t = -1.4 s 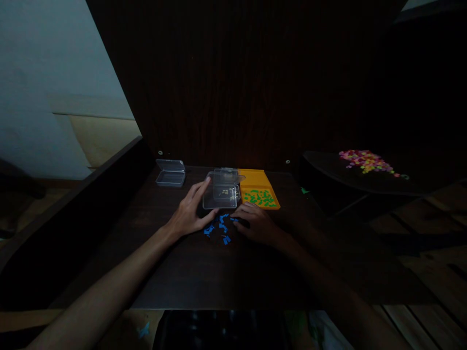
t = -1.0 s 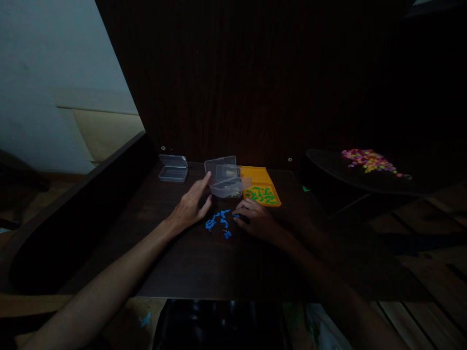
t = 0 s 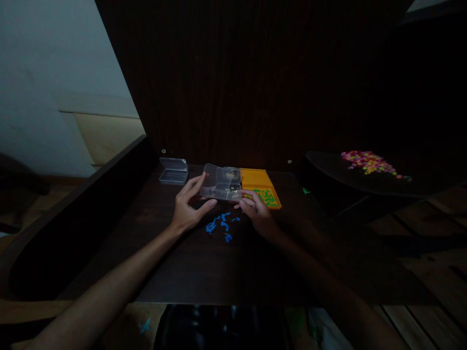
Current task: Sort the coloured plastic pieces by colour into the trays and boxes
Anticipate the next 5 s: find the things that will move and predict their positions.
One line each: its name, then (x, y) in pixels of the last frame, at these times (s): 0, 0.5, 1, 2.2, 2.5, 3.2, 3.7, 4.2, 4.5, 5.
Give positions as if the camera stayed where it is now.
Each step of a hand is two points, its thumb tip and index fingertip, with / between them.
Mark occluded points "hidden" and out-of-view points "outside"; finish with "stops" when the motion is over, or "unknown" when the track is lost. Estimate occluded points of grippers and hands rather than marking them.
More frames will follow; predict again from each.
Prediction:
clear hinged plastic box: (220, 188) (223, 191) (225, 191) (227, 192) (232, 196) (222, 187) (229, 194) (230, 197) (223, 188) (223, 188)
small blue plastic piece: (236, 220) (236, 220) (236, 220) hidden hidden (235, 220) (237, 199) (238, 203) hidden hidden
left hand: (214, 201)/(207, 174) (220, 205)/(213, 175) (223, 214)/(208, 170) (226, 214)/(213, 173) (230, 219)/(221, 179) (223, 207)/(206, 170) (228, 215)/(218, 176) (229, 219)/(221, 179) (224, 209)/(208, 172) (223, 208)/(207, 172)
right hand: (239, 201)/(237, 194) (239, 203)/(241, 194) (240, 205)/(242, 193) (238, 200)/(236, 200) (238, 201)/(235, 200) (236, 220)/(234, 221) (242, 199)/(239, 200) (244, 200)/(239, 197) (240, 209)/(235, 208) (230, 240)/(231, 237)

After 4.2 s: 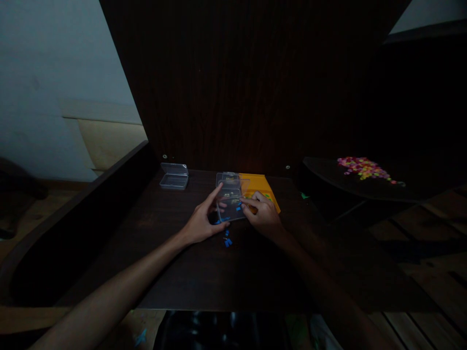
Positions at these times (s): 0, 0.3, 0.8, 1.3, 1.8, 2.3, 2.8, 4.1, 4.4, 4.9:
clear hinged plastic box: (230, 201) (223, 193) (223, 193) (223, 193) (225, 196) (230, 201) (234, 206) (224, 195) (225, 194) (230, 200)
small blue plastic piece: (229, 242) (229, 242) (228, 241) (228, 240) (232, 216) (239, 208) (236, 208) hidden hidden hidden
small blue plastic piece: (227, 245) (227, 245) (227, 245) (227, 245) (227, 245) (227, 245) (227, 245) (227, 244) (227, 243) (239, 209)
left hand: (229, 224)/(221, 184) (224, 213)/(209, 177) (223, 213)/(208, 177) (223, 213)/(209, 176) (224, 215)/(212, 178) (229, 223)/(221, 185) (232, 229)/(226, 188) (224, 214)/(212, 179) (224, 214)/(212, 179) (229, 222)/(220, 184)
right hand: (244, 205)/(238, 201) (240, 213)/(235, 212) (230, 245)/(231, 241) (231, 241)/(231, 241) (233, 217)/(232, 217) (239, 207)/(238, 205) (240, 209)/(234, 209) (232, 247)/(228, 244) (231, 247)/(228, 245) (243, 208)/(239, 209)

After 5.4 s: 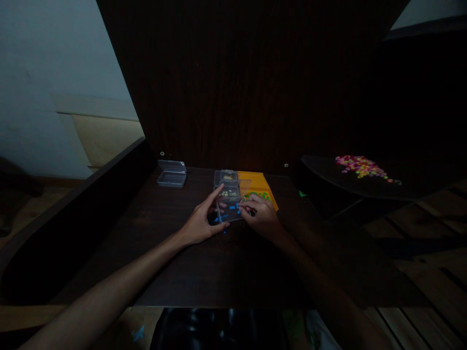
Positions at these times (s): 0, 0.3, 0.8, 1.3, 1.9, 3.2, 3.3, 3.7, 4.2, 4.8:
clear hinged plastic box: (231, 203) (224, 195) (222, 192) (223, 194) (234, 205) (226, 198) (224, 195) (224, 194) (230, 201) (233, 206)
small blue plastic piece: hidden (224, 230) (225, 231) (234, 212) (237, 210) hidden hidden hidden hidden hidden
small blue plastic piece: hidden hidden hidden hidden hidden hidden (223, 230) (224, 230) (234, 208) (232, 210)
left hand: (228, 224)/(222, 185) (225, 215)/(213, 178) (223, 211)/(208, 177) (224, 213)/(211, 177) (232, 229)/(227, 188) (227, 217)/(216, 181) (225, 214)/(211, 178) (223, 214)/(212, 178) (229, 223)/(223, 186) (231, 228)/(227, 189)
right hand: (241, 207)/(237, 209) (238, 219)/(232, 220) (229, 233)/(228, 233) (235, 211)/(236, 213) (238, 209)/(236, 211) (235, 226)/(230, 225) (231, 230)/(227, 231) (227, 233)/(226, 235) (236, 210)/(233, 212) (236, 213)/(230, 212)

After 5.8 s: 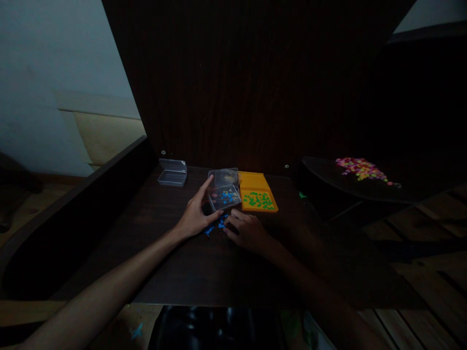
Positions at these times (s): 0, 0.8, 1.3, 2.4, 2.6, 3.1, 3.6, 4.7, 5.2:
clear hinged plastic box: (223, 192) (222, 190) (224, 192) (224, 194) (225, 195) (229, 202) (232, 206) (225, 194) (225, 193)
small blue plastic piece: hidden (223, 229) (222, 231) (234, 211) (237, 208) (235, 210) (234, 214) hidden hidden
left hand: (224, 211)/(212, 176) (222, 211)/(210, 175) (222, 213)/(212, 177) (223, 213)/(214, 178) (224, 215)/(216, 180) (226, 222)/(224, 186) (227, 226)/(227, 190) (223, 213)/(214, 178) (223, 213)/(214, 178)
right hand: (225, 231)/(226, 227) (225, 232)/(224, 230) (224, 234)/(224, 234) (237, 211)/(234, 213) (239, 208)/(236, 207) (235, 210)/(234, 211) (237, 214)/(233, 213) (228, 228)/(223, 227) (223, 230)/(222, 228)

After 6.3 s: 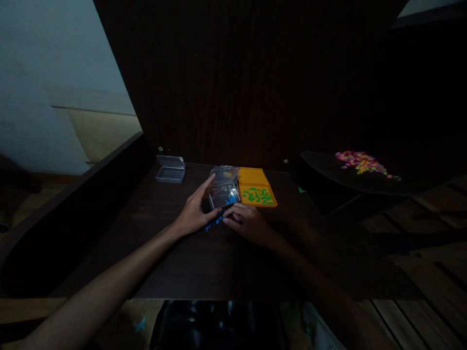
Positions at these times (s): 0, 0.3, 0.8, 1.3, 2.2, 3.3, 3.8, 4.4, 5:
clear hinged plastic box: (224, 191) (223, 190) (231, 200) (226, 193) (223, 189) (227, 194) (220, 185) (221, 185) (224, 192)
small blue plastic piece: (223, 219) (229, 208) (235, 206) hidden hidden hidden hidden hidden hidden
small blue plastic piece: hidden hidden hidden hidden (221, 223) (238, 201) hidden hidden hidden
small blue plastic piece: hidden hidden hidden hidden hidden hidden (227, 217) (229, 215) (236, 201)
left hand: (221, 210)/(214, 174) (221, 209)/(215, 175) (225, 221)/(226, 184) (223, 213)/(218, 178) (220, 209)/(214, 175) (225, 215)/(220, 178) (220, 205)/(207, 170) (219, 205)/(208, 171) (222, 213)/(216, 178)
right hand: (224, 222)/(223, 221) (230, 210)/(228, 210) (235, 206)/(233, 205) (233, 210)/(228, 209) (223, 226)/(220, 222) (242, 198)/(237, 199) (229, 218)/(225, 212) (230, 215)/(229, 216) (237, 201)/(235, 205)

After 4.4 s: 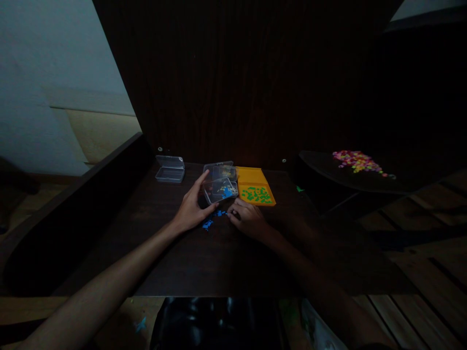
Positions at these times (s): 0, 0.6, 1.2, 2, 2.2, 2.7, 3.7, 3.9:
clear hinged plastic box: (220, 185) (224, 191) (228, 196) (222, 188) (223, 188) (220, 186) (225, 192) (228, 196)
small blue plastic piece: (228, 214) (235, 200) (238, 201) hidden hidden hidden hidden hidden
small blue plastic piece: hidden hidden hidden (226, 214) (228, 213) (230, 209) (234, 203) (234, 203)
left hand: (219, 204)/(208, 170) (222, 212)/(216, 177) (224, 217)/(222, 182) (221, 207)/(212, 173) (221, 208)/(213, 174) (221, 206)/(209, 172) (225, 212)/(216, 176) (227, 216)/(222, 181)
right hand: (230, 214)/(229, 215) (237, 200)/(235, 204) (242, 199)/(236, 198) (227, 216)/(225, 214) (230, 215)/(228, 215) (232, 211)/(232, 213) (236, 200)/(233, 201) (236, 200)/(231, 201)

